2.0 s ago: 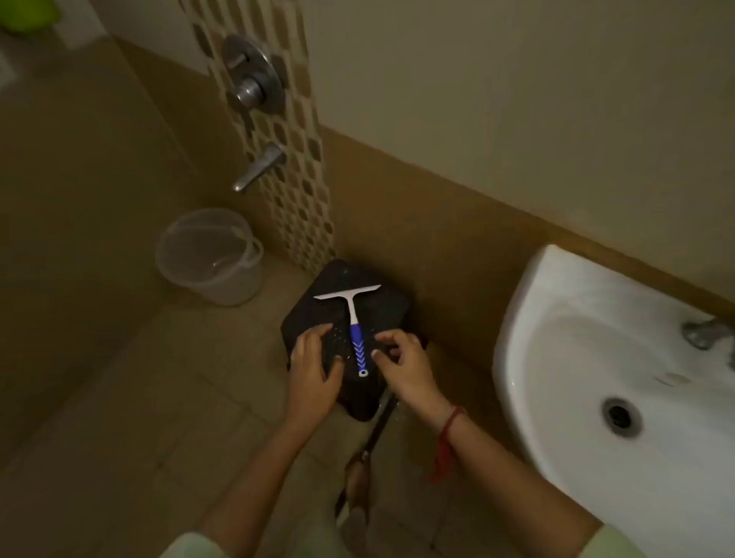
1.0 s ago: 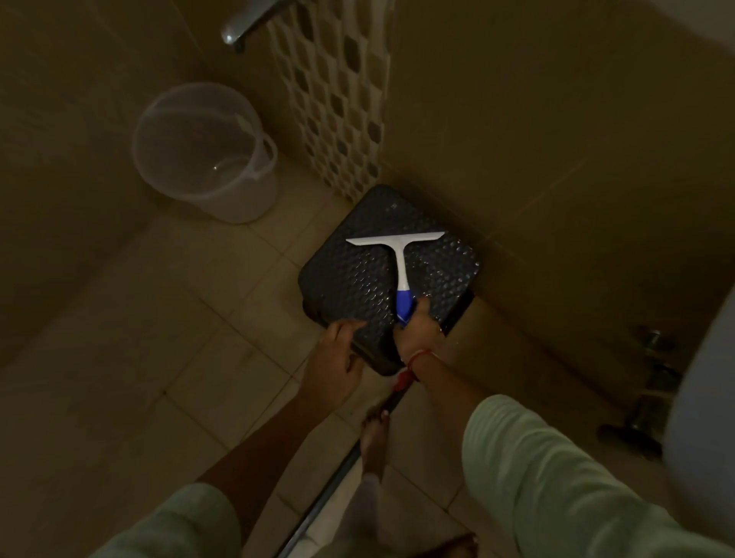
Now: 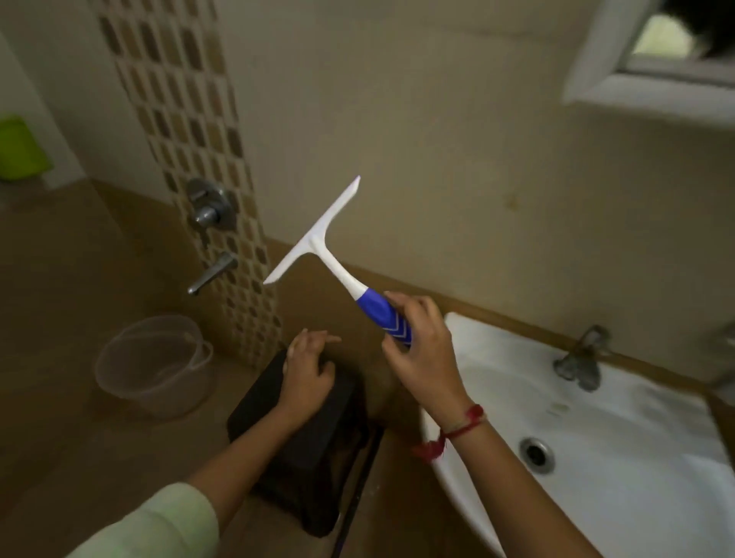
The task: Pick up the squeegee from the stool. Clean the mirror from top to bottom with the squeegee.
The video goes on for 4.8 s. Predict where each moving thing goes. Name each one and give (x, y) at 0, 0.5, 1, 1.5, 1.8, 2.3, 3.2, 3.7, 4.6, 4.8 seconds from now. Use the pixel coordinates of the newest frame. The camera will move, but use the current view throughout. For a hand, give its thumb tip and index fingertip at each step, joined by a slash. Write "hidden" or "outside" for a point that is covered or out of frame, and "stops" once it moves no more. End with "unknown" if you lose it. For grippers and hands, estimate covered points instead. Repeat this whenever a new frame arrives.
white squeegee with blue handle: (355, 288) (666, 182) hidden hidden hidden hidden hidden hidden hidden hidden
left hand: (328, 365)/(337, 338) (535, 228)/(544, 168) outside outside outside outside outside outside outside outside
right hand: (386, 338)/(385, 296) (716, 297)/outside unknown

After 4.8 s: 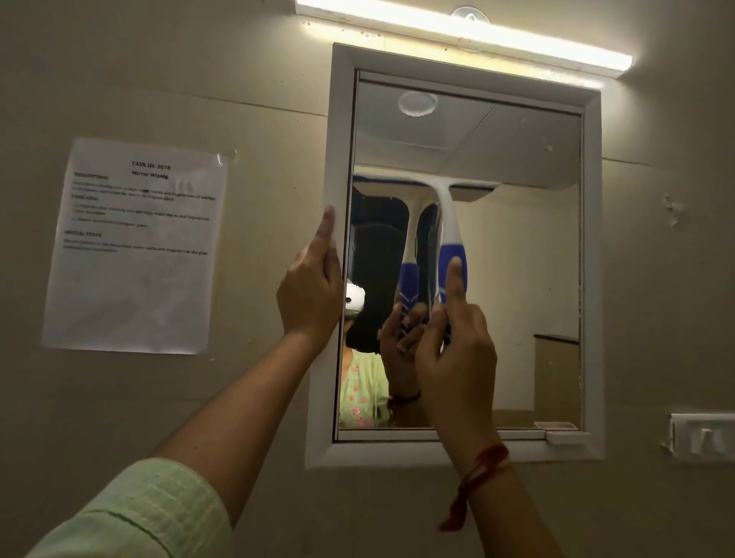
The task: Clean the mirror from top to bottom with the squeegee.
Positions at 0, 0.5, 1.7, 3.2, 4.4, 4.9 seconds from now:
white squeegee with blue handle: (450, 238) (453, 243) (451, 316) (445, 332) (454, 409) (447, 439)
right hand: (430, 306)/(465, 260) (433, 312)/(468, 265) (432, 388)/(459, 341) (421, 404)/(452, 360) (421, 478)/(458, 440) (410, 508)/(448, 466)

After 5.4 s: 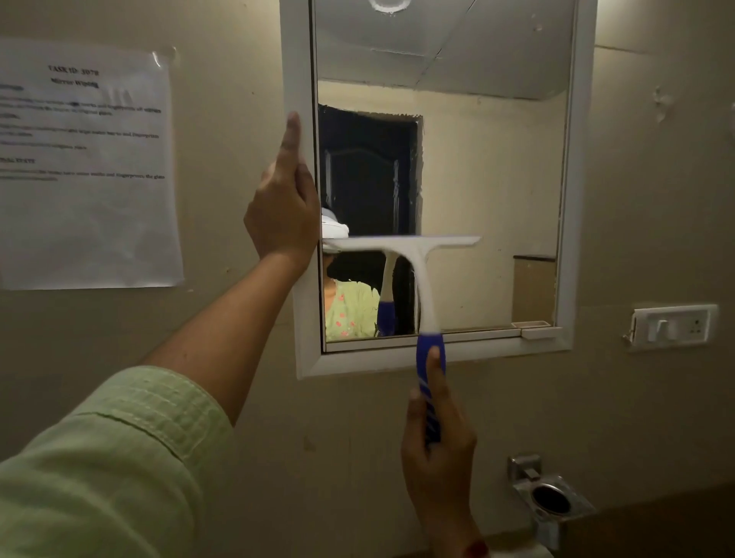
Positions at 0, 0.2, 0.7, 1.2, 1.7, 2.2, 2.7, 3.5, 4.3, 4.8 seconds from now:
white squeegee with blue handle: (430, 327) (432, 283) (432, 309) (425, 350) (424, 389) (424, 416) (433, 418) (432, 408) (437, 405) (477, 362)
left hand: (295, 156)/(280, 119) (295, 157)/(280, 118) (294, 157)/(280, 121) (298, 161)/(290, 138) (297, 162)/(288, 144) stops
right hand: (406, 397)/(434, 350) (414, 354)/(439, 309) (404, 378)/(431, 337) (405, 420)/(419, 376) (404, 456)/(420, 412) (406, 478)/(414, 431) (413, 485)/(425, 439) (418, 472)/(428, 428) (423, 467)/(433, 424) (460, 431)/(478, 393)

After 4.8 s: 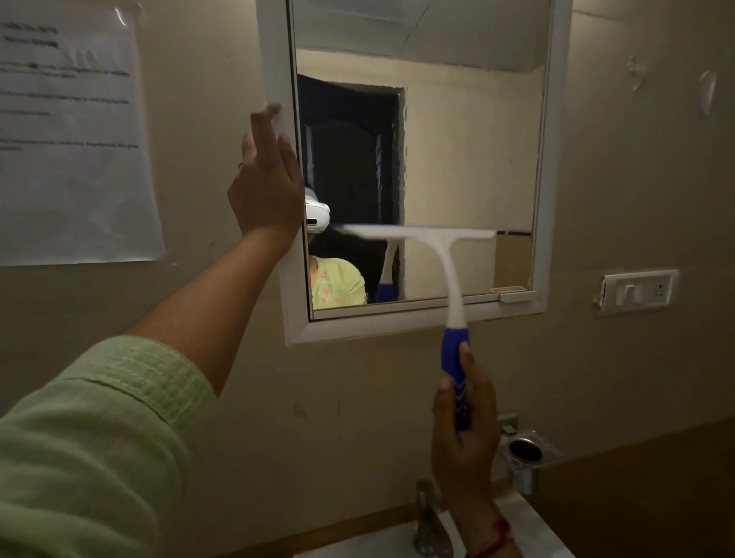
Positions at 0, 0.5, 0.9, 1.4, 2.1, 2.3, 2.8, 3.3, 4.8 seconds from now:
white squeegee with blue handle: (456, 321) (483, 147) (496, 8) outside (485, 80) (488, 64) (487, 126) (488, 172) (476, 274)
left hand: (279, 133)/(271, 112) (287, 136)/(270, 91) (288, 139)/(271, 91) (288, 139)/(271, 91) (287, 138)/(272, 93) stops
right hand: (441, 385)/(457, 348) (466, 219)/(493, 174) (475, 85)/(503, 44) (474, 49)/(502, 8) (465, 148)/(493, 107) (468, 133)/(496, 93) (470, 188)/(494, 150) (467, 236)/(491, 196) (456, 339)/(480, 296)

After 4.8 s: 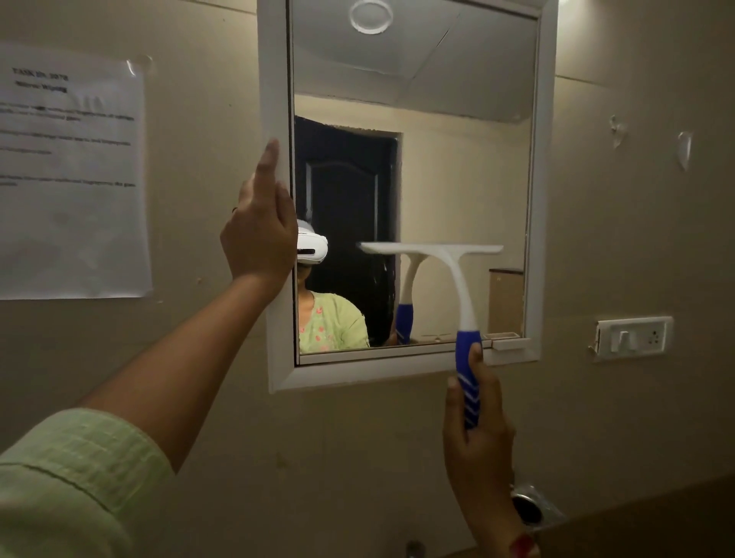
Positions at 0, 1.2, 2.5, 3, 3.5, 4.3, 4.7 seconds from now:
white squeegee with blue handle: (467, 323) (480, 370) (493, 396) (496, 404) (536, 162) (527, 67) (524, 74)
right hand: (447, 391)/(472, 346) (459, 442)/(485, 395) (481, 475)/(505, 424) (486, 484)/(508, 432) (528, 221)/(549, 185) (519, 126)/(544, 86) (512, 134)/(537, 95)

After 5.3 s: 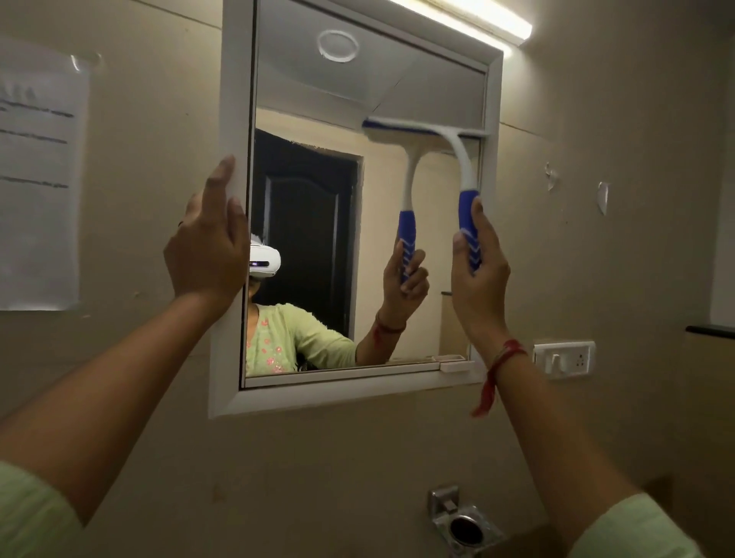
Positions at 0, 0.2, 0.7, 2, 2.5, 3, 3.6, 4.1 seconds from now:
white squeegee with blue handle: (469, 185) (470, 170) (469, 199) (452, 308) (455, 347) (451, 329) stops
right hand: (456, 236)/(477, 204) (458, 221)/(480, 189) (457, 250)/(477, 217) (431, 362)/(455, 324) (439, 406)/(463, 366) (431, 383)/(454, 346) (440, 389)/(461, 349) (438, 383)/(461, 344)

